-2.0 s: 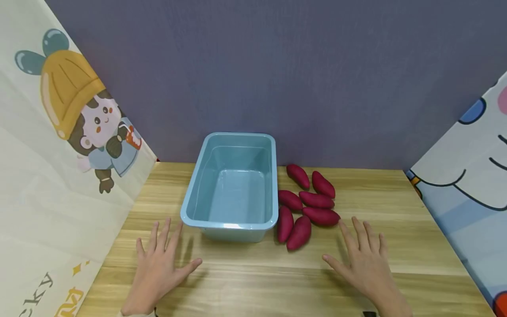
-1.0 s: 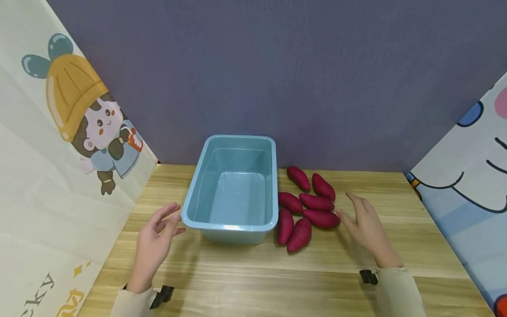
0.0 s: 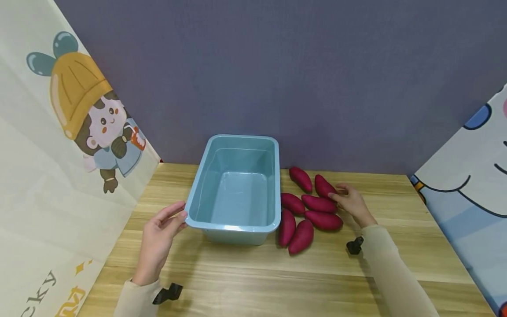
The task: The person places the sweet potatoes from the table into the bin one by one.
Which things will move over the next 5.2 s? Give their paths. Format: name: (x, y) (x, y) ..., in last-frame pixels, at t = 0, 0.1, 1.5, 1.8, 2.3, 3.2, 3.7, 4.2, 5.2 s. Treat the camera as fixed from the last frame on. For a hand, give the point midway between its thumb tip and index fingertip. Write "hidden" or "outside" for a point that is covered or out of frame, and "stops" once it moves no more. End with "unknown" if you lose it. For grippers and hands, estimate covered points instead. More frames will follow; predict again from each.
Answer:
purple sweet potato: (325, 188) (325, 187) (324, 175) (319, 164) (285, 138) (227, 151) (227, 161) (234, 211) (234, 211)
right hand: (336, 190) (336, 190) (335, 177) (330, 166) (297, 140) (236, 152) (235, 160) (236, 157) (274, 159)

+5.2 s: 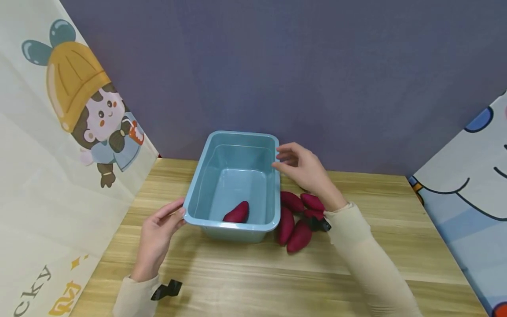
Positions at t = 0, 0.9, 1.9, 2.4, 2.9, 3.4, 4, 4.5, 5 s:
purple sweet potato: (315, 217) (315, 217) (322, 219) (322, 219) (324, 219) (325, 218) (328, 198) (319, 172) (297, 152)
right hand: (276, 157) (334, 202) (335, 220) (335, 221) (335, 222) (337, 221) (341, 201) (334, 175) (311, 153)

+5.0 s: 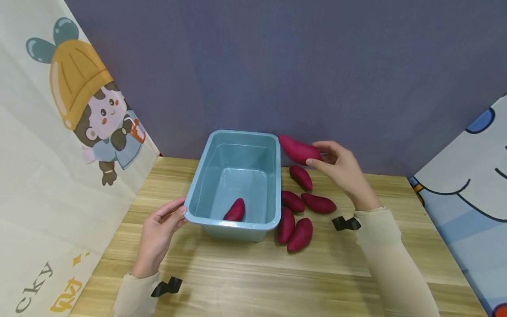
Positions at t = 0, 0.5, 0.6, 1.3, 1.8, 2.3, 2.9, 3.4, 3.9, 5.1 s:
purple sweet potato: (299, 151) (255, 128) (248, 126) (229, 149) (230, 163) (222, 191) stops
right hand: (312, 152) (266, 128) (259, 127) (236, 149) (236, 160) (235, 156) (264, 144) (307, 161) (327, 189) (326, 204)

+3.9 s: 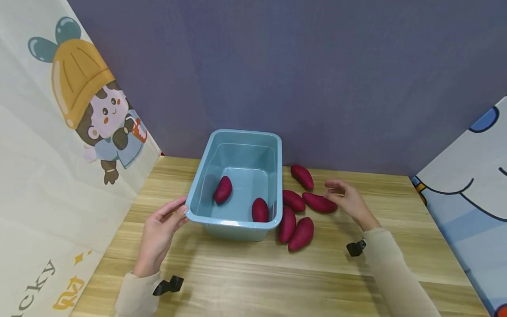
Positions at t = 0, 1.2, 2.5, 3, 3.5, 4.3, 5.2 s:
purple sweet potato: (320, 203) (320, 202) (319, 188) (314, 174) (296, 154) (250, 133) (230, 162)
right hand: (328, 188) (328, 203) (329, 191) (325, 176) (307, 155) (258, 133) (235, 159)

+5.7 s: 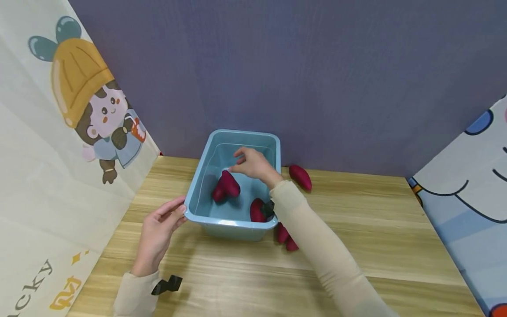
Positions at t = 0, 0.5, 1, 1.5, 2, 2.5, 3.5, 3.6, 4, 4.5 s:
purple sweet potato: (231, 183) (247, 195) stops
purple sweet potato: (292, 201) (292, 201) (292, 201) (292, 201) (292, 201) (292, 201) (293, 196) (294, 195) (296, 183) (295, 155)
right hand: (232, 162) (237, 149) (277, 157) (298, 180) (300, 195) (299, 199) (302, 197) (303, 196) (308, 184) (307, 157)

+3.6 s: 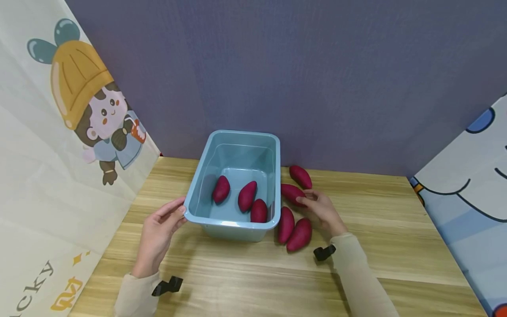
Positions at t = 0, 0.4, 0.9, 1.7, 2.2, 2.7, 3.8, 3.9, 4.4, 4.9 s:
purple sweet potato: (294, 195) (296, 183) (294, 155) (233, 136) (228, 163) (228, 174) (227, 208) stops
right hand: (303, 196) (308, 183) (306, 157) (245, 136) (236, 160) (236, 170) (233, 145) (239, 146) (283, 151) (305, 166)

